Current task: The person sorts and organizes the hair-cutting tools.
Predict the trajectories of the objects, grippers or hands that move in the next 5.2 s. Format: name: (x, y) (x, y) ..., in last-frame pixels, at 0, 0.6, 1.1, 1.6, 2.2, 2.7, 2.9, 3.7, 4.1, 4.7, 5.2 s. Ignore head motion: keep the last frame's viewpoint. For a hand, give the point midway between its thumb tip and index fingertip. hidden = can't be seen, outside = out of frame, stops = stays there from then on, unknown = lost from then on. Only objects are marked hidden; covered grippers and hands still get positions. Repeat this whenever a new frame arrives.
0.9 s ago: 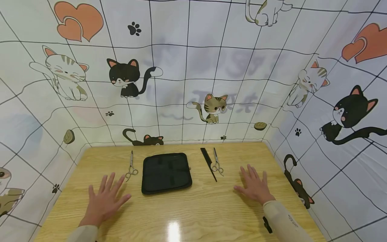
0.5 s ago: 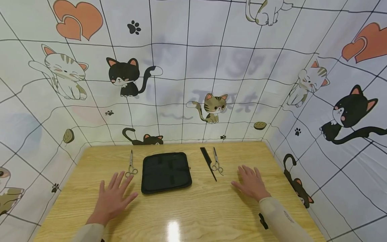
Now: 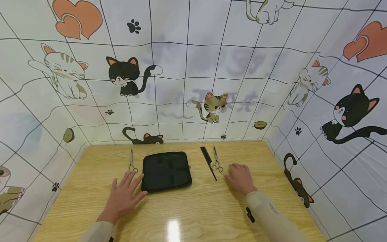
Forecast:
silver thinning scissors: (216, 163) (216, 163) (216, 160) (215, 159) (217, 159) (217, 160) (217, 160) (219, 160) (212, 162) (195, 167) (191, 167)
left hand: (147, 184) (155, 184) (157, 185) (159, 186) (158, 186) (158, 186) (158, 186) (163, 185) (169, 183) (184, 177) (190, 179)
right hand: (230, 171) (222, 163) (219, 164) (218, 162) (224, 163) (224, 164) (225, 165) (225, 166) (217, 164) (200, 169) (192, 171)

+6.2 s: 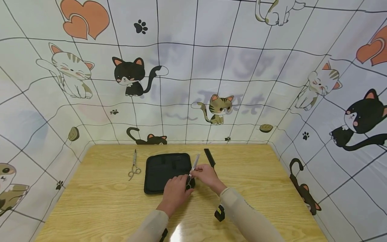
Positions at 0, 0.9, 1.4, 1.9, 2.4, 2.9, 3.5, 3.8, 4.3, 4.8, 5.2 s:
silver thinning scissors: (192, 171) (187, 170) (179, 169) (171, 169) (162, 169) (154, 169) (148, 171) stops
left hand: (192, 184) (189, 181) (180, 180) (171, 181) (162, 181) (153, 182) (147, 184) (145, 184) (146, 180) (146, 179) (145, 177)

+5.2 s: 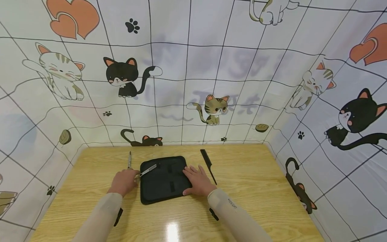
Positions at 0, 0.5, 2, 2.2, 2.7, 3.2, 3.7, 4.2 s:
silver thinning scissors: (144, 173) (147, 169) (153, 167) (153, 168) (154, 167) (155, 167) (157, 166) (160, 165)
left hand: (140, 180) (142, 175) (149, 171) (148, 171) (150, 170) (149, 171) (151, 170) (153, 169)

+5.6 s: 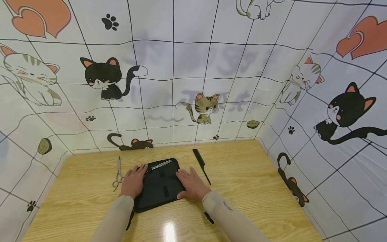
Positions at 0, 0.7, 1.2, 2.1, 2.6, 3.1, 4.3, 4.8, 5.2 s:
silver cutting scissors: (119, 174) (119, 174) (119, 174) (119, 174) (118, 173) (118, 173) (118, 186) (116, 187) (115, 188)
left hand: (148, 171) (145, 173) (133, 177) (119, 181) (125, 178) (124, 179) (122, 188) (118, 190) (117, 191)

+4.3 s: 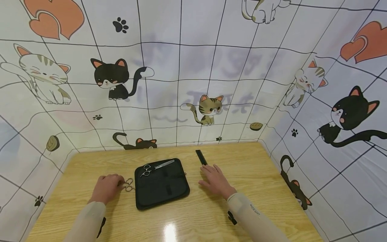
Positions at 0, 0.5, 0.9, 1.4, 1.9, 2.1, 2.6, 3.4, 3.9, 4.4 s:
silver cutting scissors: (123, 184) (121, 185) (120, 185) (117, 186) (116, 186) (116, 183) (130, 174) (161, 174) (170, 175) (177, 180)
left hand: (127, 186) (122, 189) (121, 190) (117, 191) (116, 191) (117, 187) (130, 178) (161, 176) (172, 178) (178, 181)
right hand: (202, 175) (202, 175) (201, 175) (201, 176) (201, 176) (200, 176) (197, 176) (188, 177) unknown

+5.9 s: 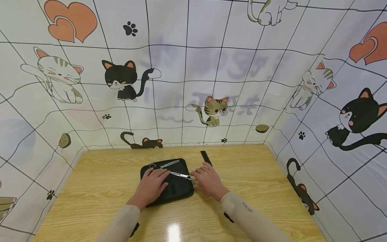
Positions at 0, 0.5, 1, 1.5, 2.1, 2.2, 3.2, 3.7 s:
silver cutting scissors: (183, 176) (187, 174) (191, 173) (192, 172) (193, 173) (193, 173) (190, 175) (187, 174)
left hand: (171, 178) (151, 186) (150, 194) (149, 194) (151, 192) stops
right hand: (194, 181) (199, 180) (202, 179) (204, 179) (204, 179) (205, 179) (200, 176) (197, 178)

